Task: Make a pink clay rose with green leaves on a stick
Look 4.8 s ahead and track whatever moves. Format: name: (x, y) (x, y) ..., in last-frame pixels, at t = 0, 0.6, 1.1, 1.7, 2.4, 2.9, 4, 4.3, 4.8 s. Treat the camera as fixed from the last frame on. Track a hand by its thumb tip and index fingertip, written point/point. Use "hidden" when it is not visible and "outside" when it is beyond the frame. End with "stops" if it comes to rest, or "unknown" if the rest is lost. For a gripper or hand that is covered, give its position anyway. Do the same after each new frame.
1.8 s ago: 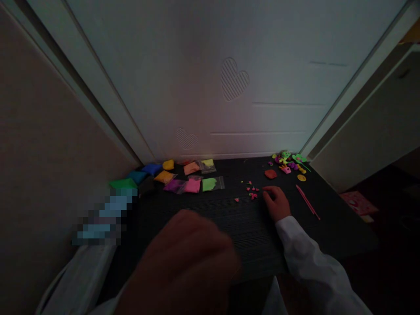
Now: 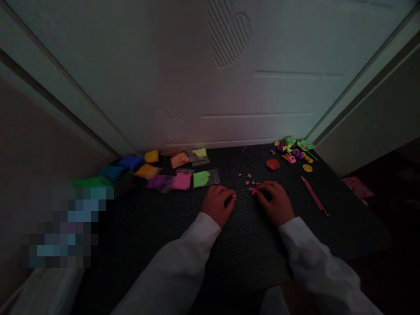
small pink clay rosebud: (253, 191) (249, 193) (250, 194) (250, 194) (250, 194) (252, 192) (230, 194) stops
left hand: (234, 198)/(236, 194) (249, 202)/(247, 194) (247, 197)/(248, 194) (246, 197)/(247, 195) (248, 197)/(247, 194) (249, 203)/(245, 187) (228, 199)/(227, 188) stops
right hand: (259, 193)/(256, 189) (255, 198)/(252, 191) (255, 199)/(251, 193) (255, 199)/(253, 192) (253, 199)/(252, 193) (256, 197)/(255, 190) (235, 201)/(232, 194) stops

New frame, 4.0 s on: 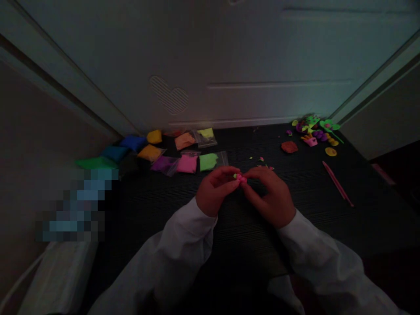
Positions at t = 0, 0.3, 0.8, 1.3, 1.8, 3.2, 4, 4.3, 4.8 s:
bag of pink clay: (188, 164) (188, 164) (188, 164) (191, 164) (183, 157) (214, 170) (211, 174) (210, 174) (205, 179)
small pink clay rosebud: (241, 179) (242, 178) (241, 178) (255, 175) stops
left hand: (240, 184)/(238, 171) (240, 186)/(239, 173) (240, 184)/(238, 172) (199, 167)/(198, 156) (188, 167)/(187, 155) (214, 192)/(213, 187) (213, 190)/(215, 188) (213, 194)/(216, 195) (211, 194)/(213, 197)
right hand: (247, 186)/(243, 179) (247, 187)/(243, 179) (248, 185)/(244, 178) (260, 178)/(260, 174) (268, 168)/(265, 163) (216, 190)/(217, 192) (217, 194)/(215, 197) (215, 197)/(213, 200) (221, 188)/(222, 192)

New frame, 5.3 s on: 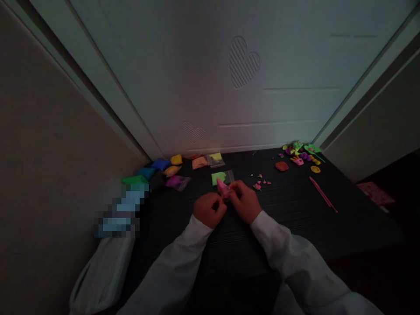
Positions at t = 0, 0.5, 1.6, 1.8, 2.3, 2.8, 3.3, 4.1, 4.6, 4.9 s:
bag of pink clay: (223, 189) (219, 196) (222, 199) (222, 198) (221, 197) (218, 197) (222, 199) (216, 194) stops
left hand: (222, 202)/(222, 205) (225, 202)/(223, 186) (225, 205)/(224, 192) (224, 204)/(224, 192) (225, 203)/(224, 191) (223, 202)/(221, 189) (226, 205)/(225, 193) (222, 200)/(217, 187) stops
right hand: (232, 191)/(229, 190) (229, 194)/(230, 191) (226, 205)/(222, 202) (226, 204)/(223, 203) (226, 204)/(223, 203) (230, 201)/(226, 196) (228, 204)/(221, 202) (241, 184)/(238, 180) (244, 183)/(243, 181) (242, 185)/(240, 177)

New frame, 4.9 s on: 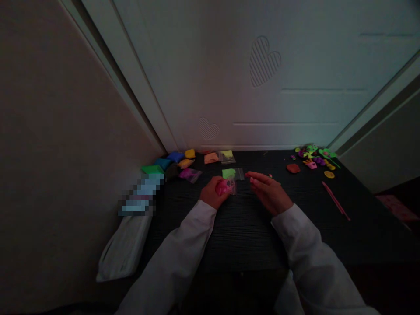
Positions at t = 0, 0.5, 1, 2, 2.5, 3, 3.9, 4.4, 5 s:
bag of pink clay: (224, 187) (218, 184) (227, 191) (231, 194) (224, 188) (210, 179) (221, 186) (229, 192) (233, 193)
pinch of pink clay: (251, 180) (244, 195) (236, 209) (236, 209) (236, 209) (234, 208) (236, 205) stops
left hand: (231, 192)/(225, 181) (226, 188)/(219, 178) (230, 196)/(228, 183) (233, 198)/(234, 187) (230, 193)/(225, 182) (217, 182)/(209, 176) (225, 190)/(221, 179) (232, 197)/(232, 187) (232, 198)/(235, 188)
right hand: (254, 182)/(251, 174) (238, 203)/(234, 197) (240, 194)/(234, 191) (238, 197)/(235, 196) (250, 184)/(250, 179) (234, 209)/(232, 210) (238, 200)/(236, 198) (238, 197)/(233, 191) (238, 198)/(234, 192)

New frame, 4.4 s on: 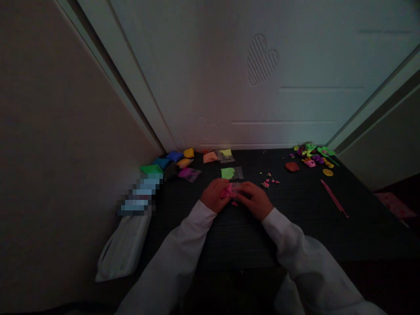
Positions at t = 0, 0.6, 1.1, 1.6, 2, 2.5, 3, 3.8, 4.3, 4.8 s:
bag of pink clay: (228, 191) (231, 192) (230, 190) (229, 192) (230, 194) (227, 192) (227, 190) (212, 180) (209, 174) (223, 191)
pinch of pink clay: (234, 204) (234, 204) (234, 204) (234, 204) (234, 204) (234, 204) (234, 204) (234, 206) (235, 191) (240, 187)
left hand: (230, 196)/(231, 185) (231, 196)/(233, 187) (232, 195)/(233, 185) (233, 197)/(232, 188) (232, 198)/(233, 189) (229, 195)/(230, 185) (231, 195)/(230, 184) (218, 183)/(212, 176) (214, 175)/(210, 168) (227, 184)/(231, 184)
right hand: (236, 196)/(232, 189) (236, 196)/(232, 191) (238, 194)/(233, 191) (237, 197)/(233, 194) (235, 199)/(231, 198) (237, 196)/(234, 192) (243, 189)/(240, 189) (234, 207)/(232, 207) (240, 196)/(232, 192) (245, 186)/(240, 189)

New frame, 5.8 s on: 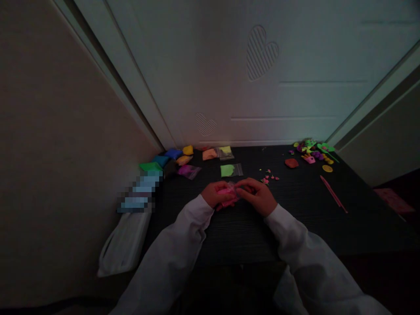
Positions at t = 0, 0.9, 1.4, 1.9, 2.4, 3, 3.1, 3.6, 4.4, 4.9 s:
bag of pink clay: (228, 194) (228, 194) (230, 193) (227, 192) (228, 189) (227, 190) (226, 189) (221, 185) (214, 176) (213, 173)
pinch of pink clay: hidden hidden hidden hidden hidden hidden hidden (239, 185) (258, 175) (255, 179)
left hand: (235, 196)/(233, 192) (237, 198)/(236, 193) (239, 197)/(236, 194) (237, 194)/(234, 191) (231, 188)/(232, 184) (228, 185)/(229, 185) (226, 184)/(227, 184) (214, 176)/(213, 175) (217, 178)/(216, 174) (216, 177)/(216, 172)
right hand: (238, 191)/(236, 188) (237, 191)/(236, 183) (239, 185)/(237, 188) (238, 187)/(237, 188) (237, 190)/(237, 191) (234, 190)/(234, 189) (235, 190)/(235, 190) (240, 185)/(240, 188) (260, 172)/(259, 170) (257, 174)/(258, 171)

